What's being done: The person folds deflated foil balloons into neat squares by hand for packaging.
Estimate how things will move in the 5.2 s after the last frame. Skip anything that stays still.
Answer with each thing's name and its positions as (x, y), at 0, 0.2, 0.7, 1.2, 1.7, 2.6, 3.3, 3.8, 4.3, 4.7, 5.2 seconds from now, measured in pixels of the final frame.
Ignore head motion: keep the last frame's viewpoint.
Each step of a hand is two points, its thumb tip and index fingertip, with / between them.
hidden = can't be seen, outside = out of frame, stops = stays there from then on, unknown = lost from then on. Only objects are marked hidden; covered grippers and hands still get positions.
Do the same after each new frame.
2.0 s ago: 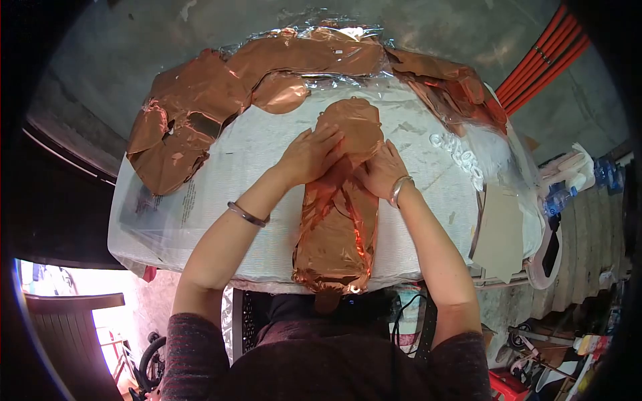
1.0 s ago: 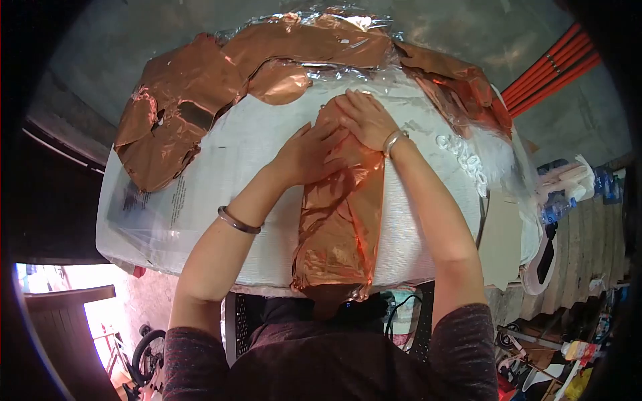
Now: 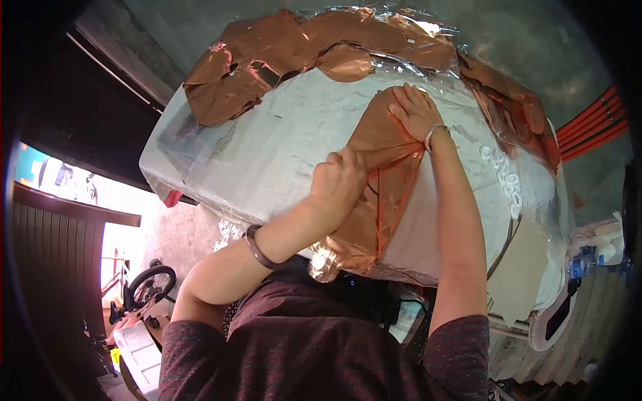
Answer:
left hand: (348, 184)/(347, 165) (329, 201)/(331, 184) (331, 179)/(333, 165) (344, 182)/(353, 154) (308, 229)/(331, 204) (358, 152)/(363, 124) (356, 156)/(367, 123) (323, 205)/(350, 191) (338, 173)/(352, 159) (355, 142)/(368, 123) (354, 144)/(368, 123)
right hand: (390, 108)/(396, 88) (390, 107)/(395, 87) (389, 105)/(396, 86) (392, 103)/(398, 83) (388, 109)/(396, 87) (418, 85)/(417, 78) (387, 117)/(388, 94) (378, 121)/(384, 96) (378, 121)/(384, 95) (382, 123)/(386, 96) (380, 136)/(380, 110)

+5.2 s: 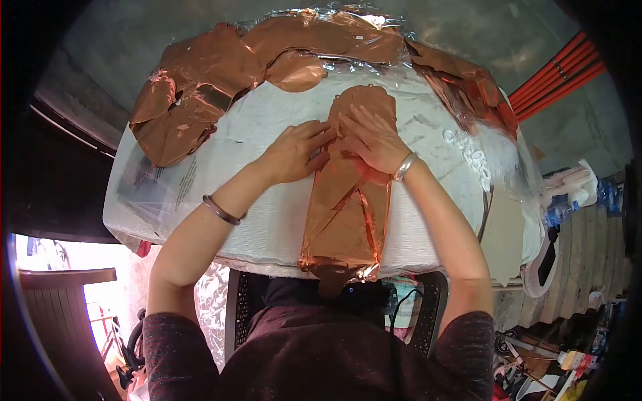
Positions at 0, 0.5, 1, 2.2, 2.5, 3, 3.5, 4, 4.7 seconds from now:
left hand: (323, 156)/(333, 132) (323, 157)/(332, 133) (293, 238)/(317, 225) (344, 156)/(352, 147) (343, 159)/(359, 151) (360, 146)/(371, 133) (368, 149)/(383, 133) stops
right hand: (348, 142)/(342, 116) (340, 128)/(336, 106) (334, 129)/(334, 102) unknown

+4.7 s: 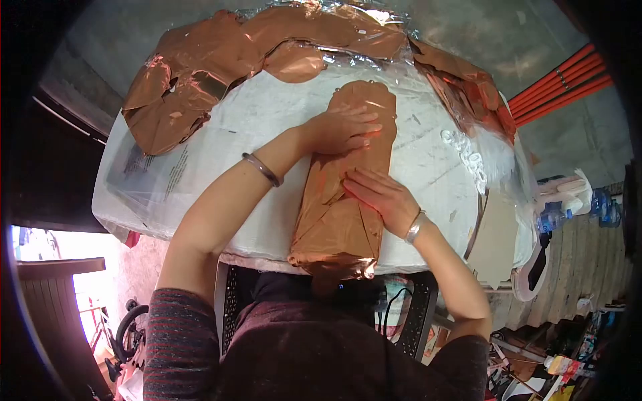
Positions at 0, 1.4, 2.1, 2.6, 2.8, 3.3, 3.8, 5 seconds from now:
copper foil balloon: (344, 185) (372, 146) (371, 153) (366, 155) (367, 155) (368, 155) (355, 183) (342, 212)
left hand: (365, 144)/(379, 128) (339, 162)/(338, 175) (342, 159)/(335, 172) (337, 168)/(333, 178) (323, 178)/(322, 171) (353, 214)/(356, 173) (341, 254)/(350, 207) (310, 254)/(302, 226)
right hand: (368, 203)/(347, 180) (390, 173)/(385, 166) (413, 167)/(412, 156) (376, 211)/(386, 176) unknown

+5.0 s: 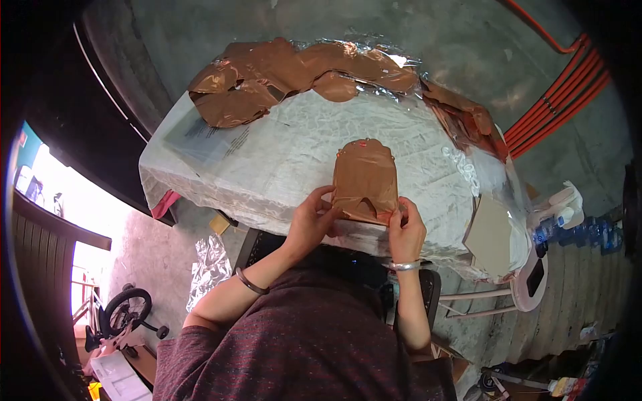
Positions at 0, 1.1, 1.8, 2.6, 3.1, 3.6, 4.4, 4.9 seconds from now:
left hand: (339, 208)/(335, 189) (342, 202)/(344, 180) (339, 171)/(338, 173) (343, 192)/(335, 182) (338, 199)/(331, 180) (339, 181)/(330, 164) (344, 164)/(346, 149) (353, 194)/(351, 163)
right hand: (396, 211)/(401, 200) (372, 224)/(388, 200) (369, 225)/(386, 201) (368, 225)/(386, 201) (367, 225)/(387, 200) (367, 226)/(387, 201) (366, 227)/(387, 200) (371, 228)/(391, 200)

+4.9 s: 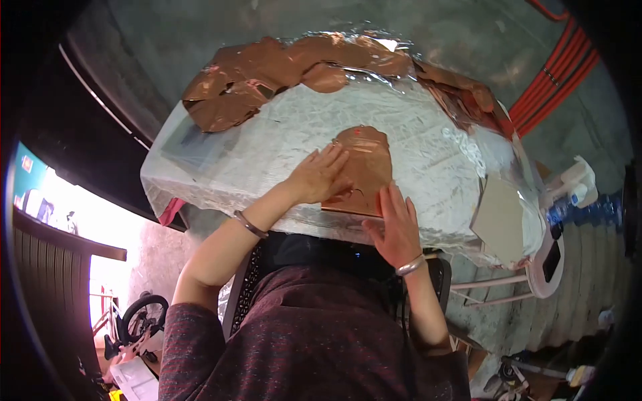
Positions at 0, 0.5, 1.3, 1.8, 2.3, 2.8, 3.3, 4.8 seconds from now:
copper foil balloon: (359, 171) (358, 172) (356, 173) (358, 172) (360, 173) (360, 169) (365, 179) (361, 199)
left hand: (348, 184)/(344, 152) (346, 183)/(344, 151) (352, 201)/(338, 163) (344, 177)/(341, 150) (344, 177)/(340, 148) (342, 176)/(340, 146) (325, 172)/(337, 158) (326, 187)/(334, 178)
right hand: (368, 218)/(386, 187) (361, 174)/(368, 150) (358, 178)/(367, 149) (359, 179)/(369, 150) (407, 167)/(403, 169) (373, 154)/(373, 157) (397, 177)/(387, 169) (398, 220)/(392, 194)

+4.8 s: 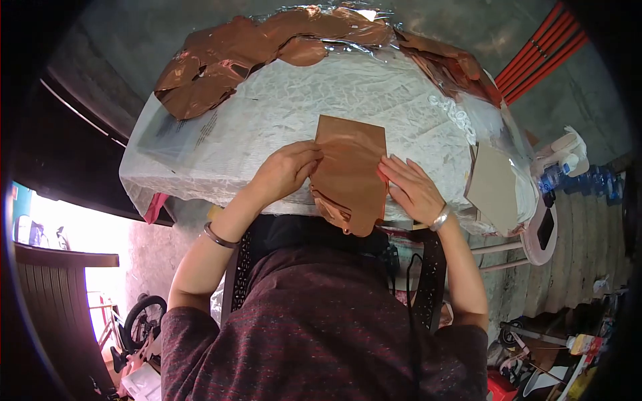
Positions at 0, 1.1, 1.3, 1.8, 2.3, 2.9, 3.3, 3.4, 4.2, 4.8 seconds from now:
copper foil balloon: (350, 172) (350, 171) (350, 170) (351, 164) (351, 148) stops
left hand: (312, 163)/(320, 153) (311, 190)/(325, 177) (313, 185)/(322, 175) (314, 186)/(324, 173) (323, 172)/(325, 167) (328, 149)/(318, 150) (329, 148)/(319, 150) (329, 148)/(318, 150) (364, 202)/(358, 160) (329, 169)/(338, 154)
right hand: (391, 192)/(383, 165) (387, 193)/(383, 180) (388, 193)/(386, 178) (382, 194)/(381, 180) (381, 175)/(389, 162) (372, 148)/(384, 136) (357, 178)/(366, 148) (355, 181)/(366, 150) (355, 187)/(367, 153) (364, 177)/(368, 143)

